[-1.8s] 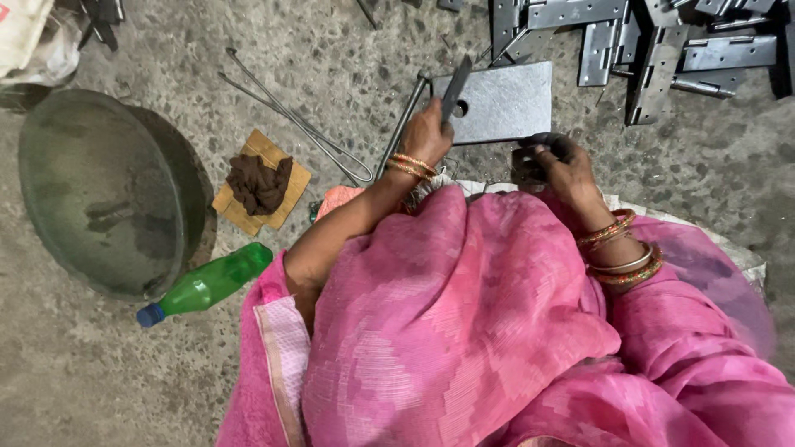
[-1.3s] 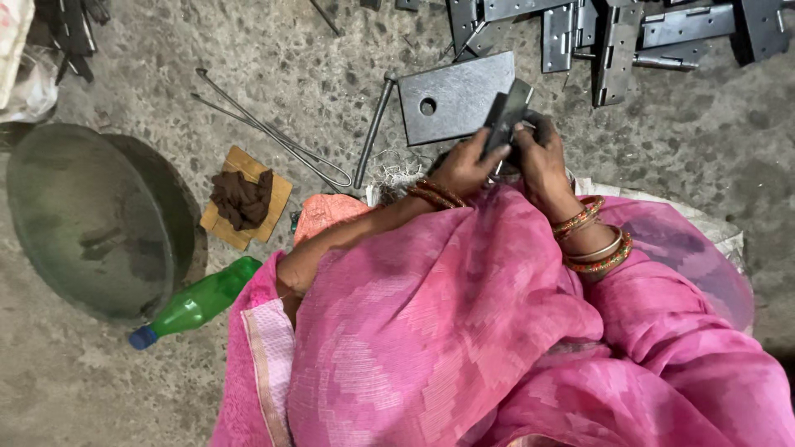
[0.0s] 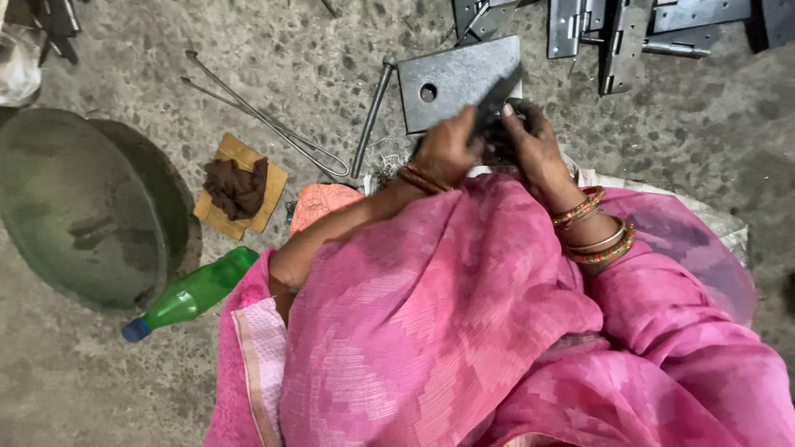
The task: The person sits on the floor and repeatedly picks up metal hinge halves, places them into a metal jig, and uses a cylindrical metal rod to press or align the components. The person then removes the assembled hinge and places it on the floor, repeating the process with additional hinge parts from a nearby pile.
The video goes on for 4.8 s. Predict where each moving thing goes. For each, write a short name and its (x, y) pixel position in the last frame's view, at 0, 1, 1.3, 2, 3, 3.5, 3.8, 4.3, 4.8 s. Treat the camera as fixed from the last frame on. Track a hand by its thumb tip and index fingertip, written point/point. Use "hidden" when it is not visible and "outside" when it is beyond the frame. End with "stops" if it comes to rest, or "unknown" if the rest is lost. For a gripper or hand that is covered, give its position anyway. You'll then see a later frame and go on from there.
long steel bolt rod: (371, 118) (371, 118) (371, 118) (363, 104) (367, 102) (363, 100) (387, 40) (503, 36) (585, 18)
steel butt hinge: (497, 102) (562, 85) (538, 60) (510, 56) (516, 53) (517, 53) (520, 52) (535, 60) (531, 68)
left hand: (482, 136)/(478, 116) (426, 101)/(419, 96) (370, 104)/(358, 101) (381, 141)/(367, 128) (376, 144)/(366, 129) (366, 142)/(362, 129) (390, 76)/(384, 66) (451, 64)/(468, 48) (488, 57)/(538, 21)
right hand: (510, 113)/(504, 110) (554, 78)/(569, 65) (551, 52)/(582, 32) (529, 70)/(563, 43) (525, 72)/(564, 38) (536, 68)/(562, 35) (526, 71)/(551, 47) (513, 83)/(529, 61) (516, 84)/(528, 65)

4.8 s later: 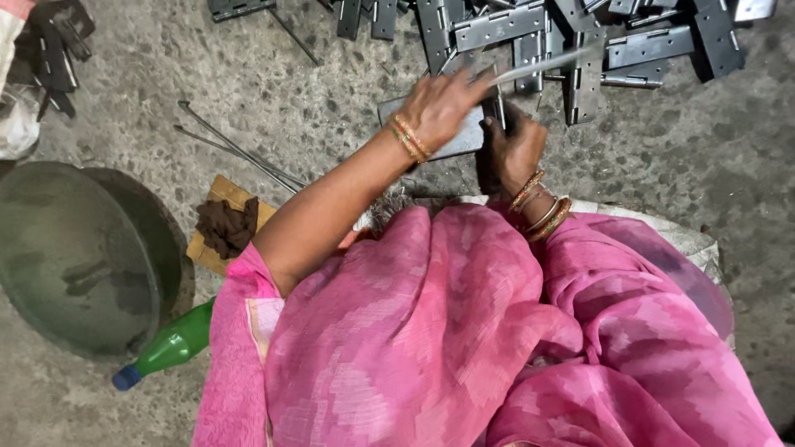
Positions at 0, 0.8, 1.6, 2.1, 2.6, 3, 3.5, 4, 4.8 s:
long steel bolt rod: (537, 66) (405, 135) (283, 100) (409, 113) (379, 80) (417, 139) (395, 136) (428, 133) (398, 136)
steel butt hinge: (496, 109) (474, 105) (423, 136) (422, 137) (469, 129) (474, 123) (466, 142) (472, 136) (477, 120)
left hand: (461, 96)/(503, 63) (398, 160)/(393, 147) (343, 127)/(336, 108) (400, 144)/(389, 151) (374, 137)/(373, 136) (401, 166)/(390, 170) (393, 159)/(380, 162) (409, 156)/(406, 155) (391, 160)/(385, 166)
right hand: (490, 118)/(500, 100) (486, 121)/(513, 98) (519, 94)/(527, 75) (472, 123)/(502, 88) (503, 127)/(511, 127) (504, 125)/(520, 127) (485, 145)/(486, 140) (487, 145)/(493, 136) (485, 128)/(493, 111)

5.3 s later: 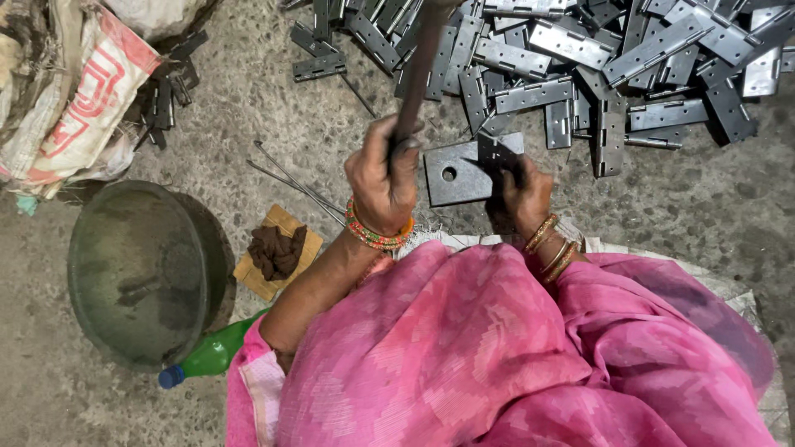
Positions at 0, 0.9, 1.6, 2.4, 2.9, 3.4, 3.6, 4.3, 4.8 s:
long steel bolt rod: (417, 75) (363, 165) (358, 172) stops
steel butt hinge: (499, 154) (498, 163) (461, 194) (377, 169) stops
steel butt hinge: (534, 94) (534, 94) (534, 94) (534, 94) (538, 98) (483, 107) (410, 63) (430, 148) (380, 85)
left hand: (409, 145)/(407, 130) (364, 180)/(362, 187) (460, 194)/(458, 190) (452, 149)/(448, 120) (501, 110)/(525, 77) (477, 116)/(480, 111) (418, 70)/(406, 45) (441, 151)/(428, 156) (404, 99)/(378, 93)
right hand: (504, 170)/(511, 162) (504, 175)/(514, 168) (479, 207)/(480, 202) (543, 185)/(543, 170) (527, 194)/(525, 182) (518, 195)/(514, 185) (520, 194)/(516, 185) (516, 199)/(513, 192) (515, 199)/(509, 193)

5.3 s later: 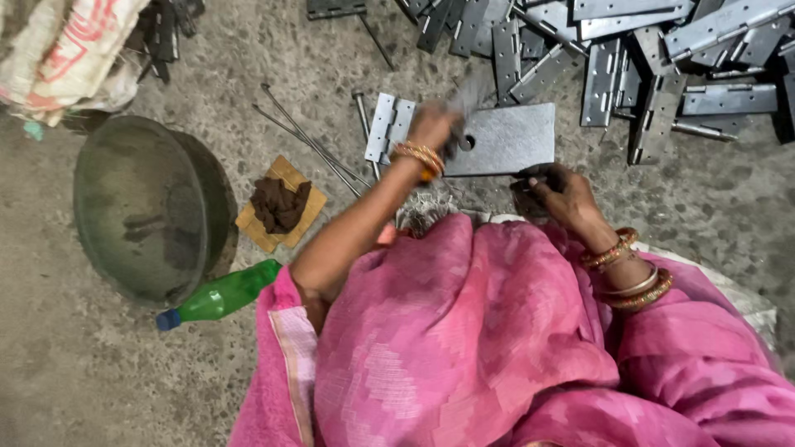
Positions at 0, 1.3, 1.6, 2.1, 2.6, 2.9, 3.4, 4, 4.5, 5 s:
long steel bolt rod: (368, 137) (368, 137) (368, 137) (368, 137) (360, 131) (346, 128) (163, 99) (478, 131) (486, 164) (474, 136)
steel butt hinge: (465, 99) (543, 156) (536, 157) (573, 152) (521, 136) (523, 144) (521, 140) (513, 148) (544, 140) (544, 137)
left hand: (467, 110)/(464, 115) (514, 180)/(510, 165) (506, 171)/(507, 157) (422, 146)/(424, 144) (390, 172)/(367, 145) (358, 151)/(354, 147) (331, 80)/(333, 66) (461, 152)/(450, 159) (464, 182)/(455, 176) (461, 168)/(450, 164)
right hand: (533, 181)/(527, 176) (533, 168)/(536, 144) (533, 170)/(532, 158) (560, 153)/(582, 141) (515, 155)/(537, 125) (539, 165)/(568, 138) (534, 161)/(572, 127) (525, 165)/(556, 135) (555, 160)/(582, 153) (557, 159)/(582, 151)

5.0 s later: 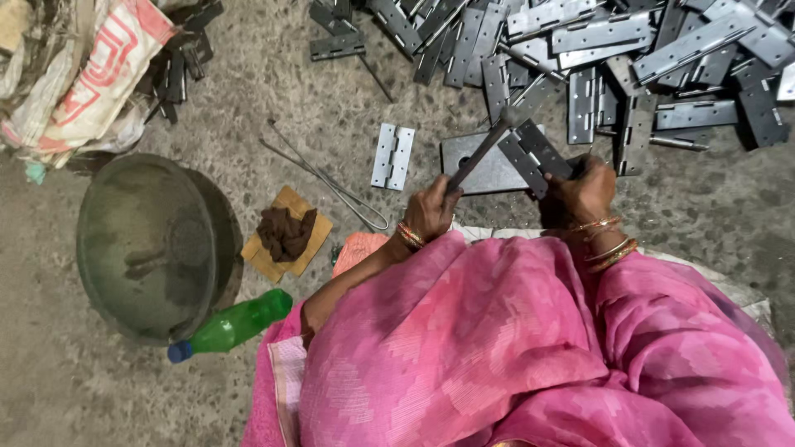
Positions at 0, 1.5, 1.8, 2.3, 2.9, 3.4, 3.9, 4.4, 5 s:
long steel bolt rod: (478, 153) (466, 8) (536, 152) (444, 68) (387, 127) (372, 191) stops
steel butt hinge: (534, 158) (546, 159) (540, 164) (541, 157) (532, 161) (505, 181) (429, 172) (415, 157) (415, 157)
steel butt hinge: (496, 87) (496, 87) (496, 87) (496, 87) (496, 87) (496, 87) (496, 87) (496, 87) (485, 111)
left hand: (462, 187)/(451, 185) (444, 105)/(445, 95) (502, 179)/(489, 175) (456, 143)/(463, 138) (383, 146)/(382, 156) (384, 157)/(380, 147) (414, 173)/(411, 165) (475, 107)/(498, 84) (461, 107)/(475, 92)
right hand: (548, 176)/(570, 168) (542, 155)/(546, 140) (535, 165)/(540, 142) (536, 164)/(540, 142) (533, 164)/(536, 153) (516, 178)/(525, 186) (492, 189)/(498, 173) (565, 186)/(561, 173) (547, 190)/(546, 174)

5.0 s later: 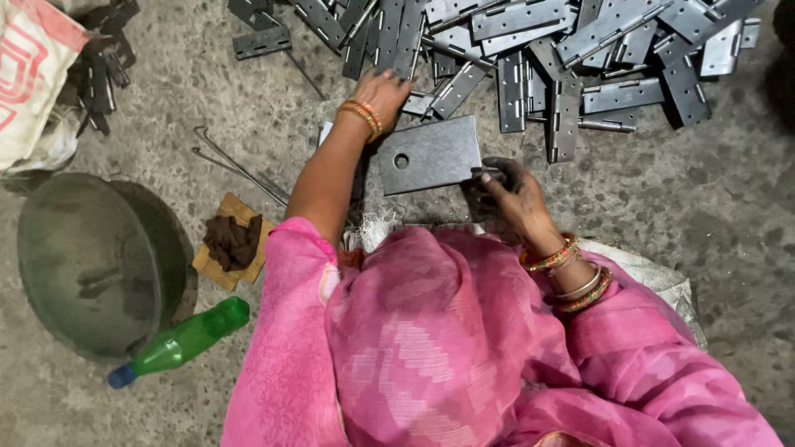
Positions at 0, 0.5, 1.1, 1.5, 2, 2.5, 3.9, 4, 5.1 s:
steel butt hinge: (416, 104) (410, 106) (389, 79) (352, 103) (446, 158) (468, 161) (491, 157) (490, 154) (458, 150)
left hand: (394, 100)/(409, 83) (397, 120)/(398, 77) (388, 72)/(381, 64) (372, 120)/(334, 97) (431, 184)/(428, 171) (444, 177)/(448, 179) (373, 155)/(372, 152) (334, 160)/(328, 154) (267, 176)/(248, 179)
right hand: (485, 181)/(485, 164) (485, 178)/(486, 164) (476, 175)/(473, 164) (462, 174)/(463, 164) (456, 166)/(462, 157) (463, 156)/(467, 154) (486, 149)/(500, 138) (484, 146)/(510, 126) (480, 164)/(502, 138)

